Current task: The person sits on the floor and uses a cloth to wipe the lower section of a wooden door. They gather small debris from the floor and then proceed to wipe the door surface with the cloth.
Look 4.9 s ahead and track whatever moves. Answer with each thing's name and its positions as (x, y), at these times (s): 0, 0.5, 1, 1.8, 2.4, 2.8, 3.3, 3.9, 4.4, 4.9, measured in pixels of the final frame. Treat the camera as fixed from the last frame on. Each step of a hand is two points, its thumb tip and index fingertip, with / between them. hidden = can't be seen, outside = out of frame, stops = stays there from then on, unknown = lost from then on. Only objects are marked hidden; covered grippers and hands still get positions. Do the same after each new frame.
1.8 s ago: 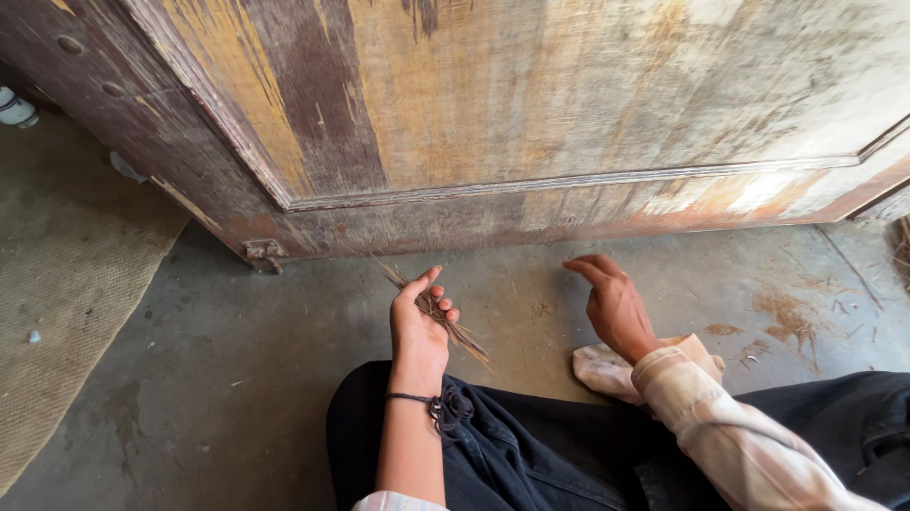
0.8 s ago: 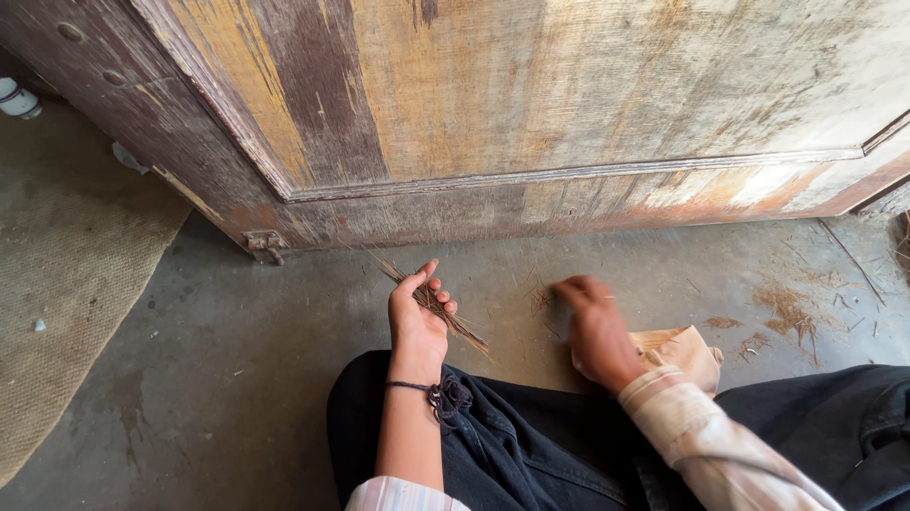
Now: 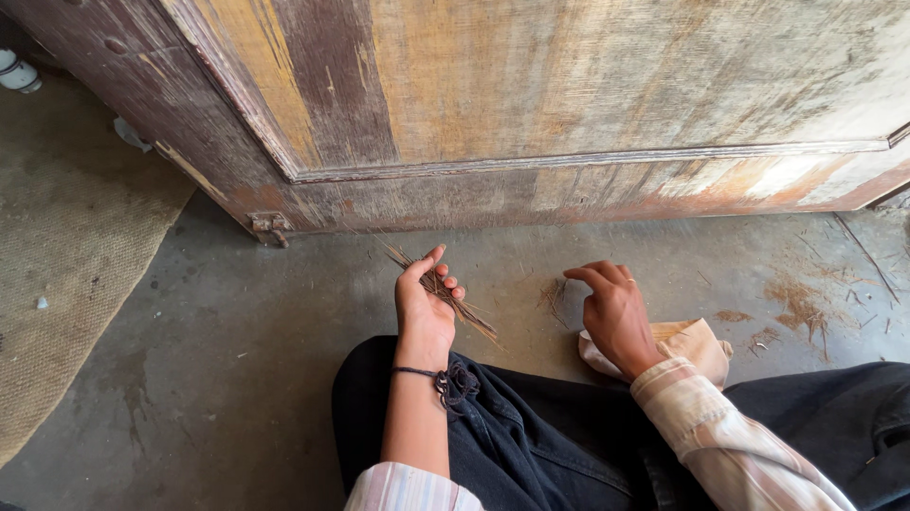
small clump of twig bits: (555, 292) (547, 297) (535, 298) (535, 298) (535, 298) (535, 298) (529, 288) (531, 303) stops
right hand: (597, 298)/(567, 274) (573, 305)/(547, 282) (568, 289)/(529, 266) (581, 310)/(548, 293) (587, 314)/(555, 306) (583, 324)/(550, 312) (542, 296)/(539, 272) (587, 301)/(568, 298) (559, 318)/(564, 312) (562, 298)/(570, 292)

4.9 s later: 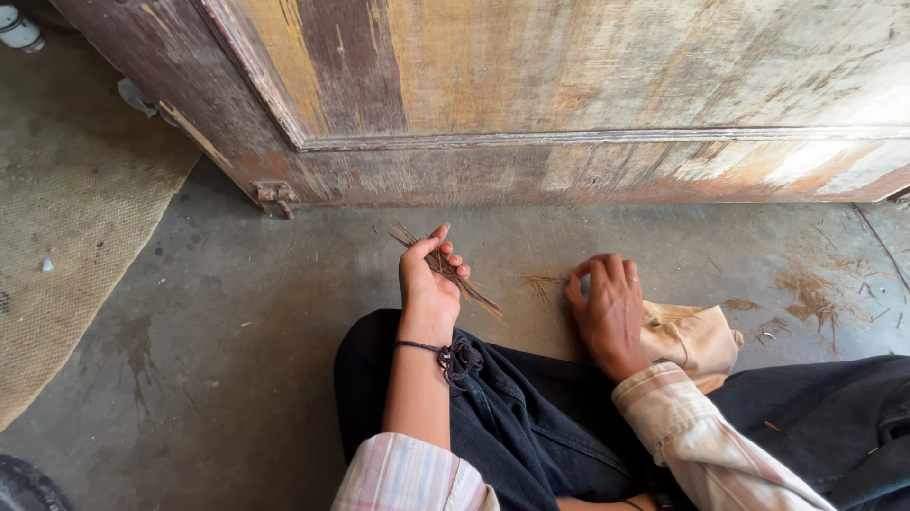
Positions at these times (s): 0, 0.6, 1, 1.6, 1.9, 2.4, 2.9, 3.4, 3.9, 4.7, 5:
bundle of thin brown twigs: (444, 267) (445, 266) (445, 266) (446, 266) (458, 265) (467, 258) (457, 263) stops
small clump of twig bits: (540, 284) (540, 284) (539, 280) (536, 283) (536, 279) (499, 241) hidden hidden hidden hidden hidden
left hand: (435, 237)/(444, 226) (435, 237)/(446, 226) (436, 238)/(445, 226) (437, 236)/(447, 224) (450, 233)/(466, 226) (454, 224)/(483, 227) (442, 228)/(471, 227) stops
right hand: (573, 279)/(581, 273) (580, 307)/(573, 287) (574, 307)/(553, 265) (537, 286)/(545, 278) (538, 286)/(546, 279) (509, 241)/(514, 235) (543, 251)/(523, 235) (584, 301)/(544, 275) (576, 315)/(538, 288) (532, 291)/(534, 282) (529, 286)/(536, 280)

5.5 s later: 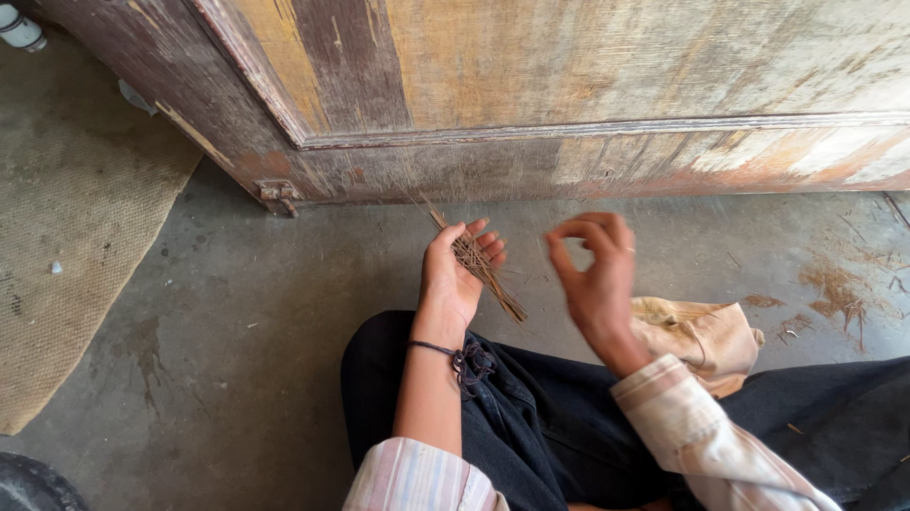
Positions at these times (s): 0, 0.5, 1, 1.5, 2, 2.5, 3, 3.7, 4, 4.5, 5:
bundle of thin brown twigs: (471, 257) (467, 249) (473, 250) (471, 254) (510, 224) (798, 201) outside hidden hidden hidden hidden
left hand: (458, 227)/(481, 226) (455, 225)/(482, 225) (459, 222)/(483, 226) (458, 224)/(480, 233) (488, 221)/(511, 232) (494, 218)/(497, 211) (729, 220)/(720, 212) (724, 251)/(717, 254) (697, 273)/(686, 277) (685, 254)/(679, 223) (685, 267)/(669, 221)
right hand: (551, 243)/(559, 238) (471, 271)/(481, 248) (462, 264)/(484, 238) (474, 267)/(474, 253) (521, 247)/(522, 237) (796, 217)/(793, 210) outside outside outside/(896, 233) outside/(891, 242) (866, 256)/(877, 249)

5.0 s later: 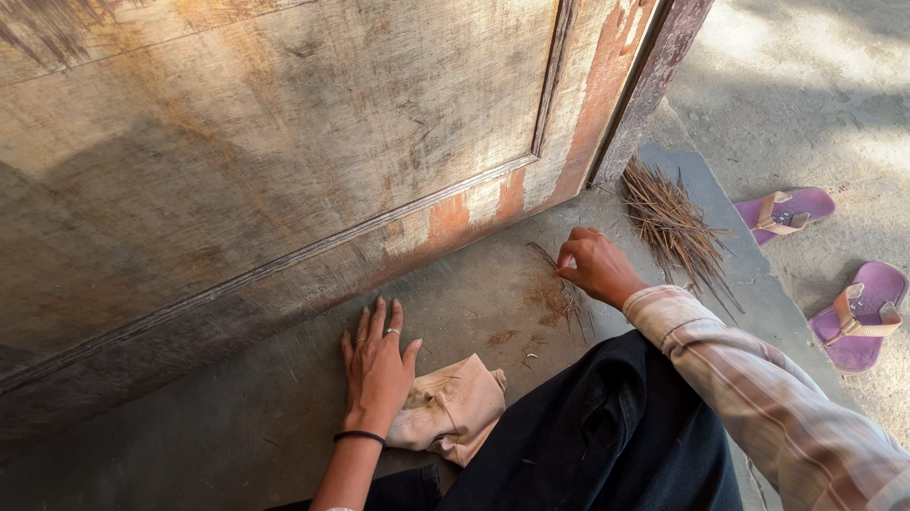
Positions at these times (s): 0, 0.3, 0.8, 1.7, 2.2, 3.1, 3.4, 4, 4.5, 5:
right hand: (556, 274)/(563, 265) (571, 267)/(575, 264) (650, 223)/(660, 210) (575, 305)/(587, 296) (599, 259)/(576, 242) (599, 262)/(587, 265) (578, 280)/(572, 282) (528, 297)/(559, 291) (551, 284)/(554, 283) (665, 208)/(676, 212)

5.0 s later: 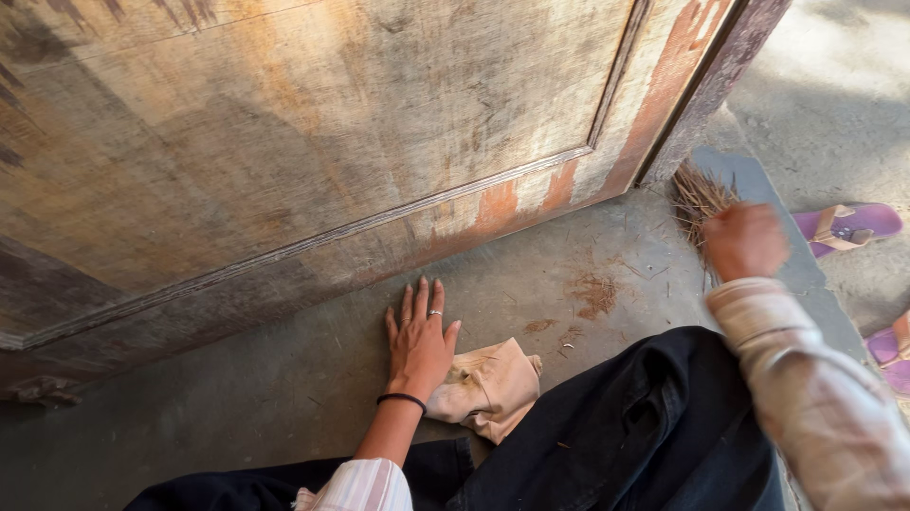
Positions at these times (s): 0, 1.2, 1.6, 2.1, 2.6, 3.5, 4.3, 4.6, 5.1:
beige cloth: (485, 387) (448, 350) (392, 325) (389, 326) (389, 329) (393, 332) (371, 316) (395, 331) (549, 145)
left hand: (457, 323)/(435, 282) (409, 343)/(408, 333) (341, 324)/(342, 320) (344, 321)/(345, 318) (343, 321)/(343, 317) (348, 323)/(349, 320) (322, 318)/(323, 314) (350, 323)/(354, 320) (130, 334)/(151, 321)
right hand: (715, 212)/(727, 218) (533, 275)/(522, 278) (522, 417)/(551, 409) (562, 426)/(559, 421) (627, 257)/(636, 223) (556, 432)/(553, 427) (694, 208)/(695, 194) (407, 374)/(409, 305) (536, 183)/(553, 148)

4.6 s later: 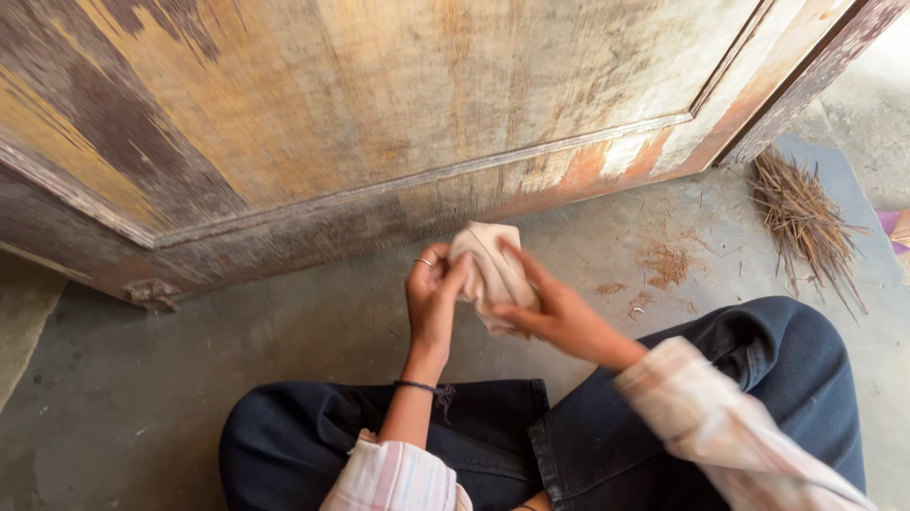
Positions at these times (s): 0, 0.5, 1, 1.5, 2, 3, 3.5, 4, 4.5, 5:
beige cloth: (492, 273) (660, 104) (354, 209) (412, 228) (311, 182) outside outside (262, 216) (580, 145) (549, 158)
left hand: (462, 256)/(462, 255) (284, 235)/(297, 228) (265, 236)/(259, 229) (238, 255)/(195, 245) (199, 266)/(165, 252) (141, 313)/(119, 313) (142, 326)/(116, 323) (220, 248)/(214, 217) (378, 231)/(329, 190) (417, 252)/(380, 199)
right hand: (510, 309)/(513, 247) (653, 138)/(676, 105) (385, 213)/(384, 180) (428, 214)/(407, 203) (357, 196)/(331, 176) (124, 195)/(27, 148) (151, 224)/(35, 202) (306, 229)/(275, 210) (567, 184)/(604, 144) (575, 190)/(578, 148)

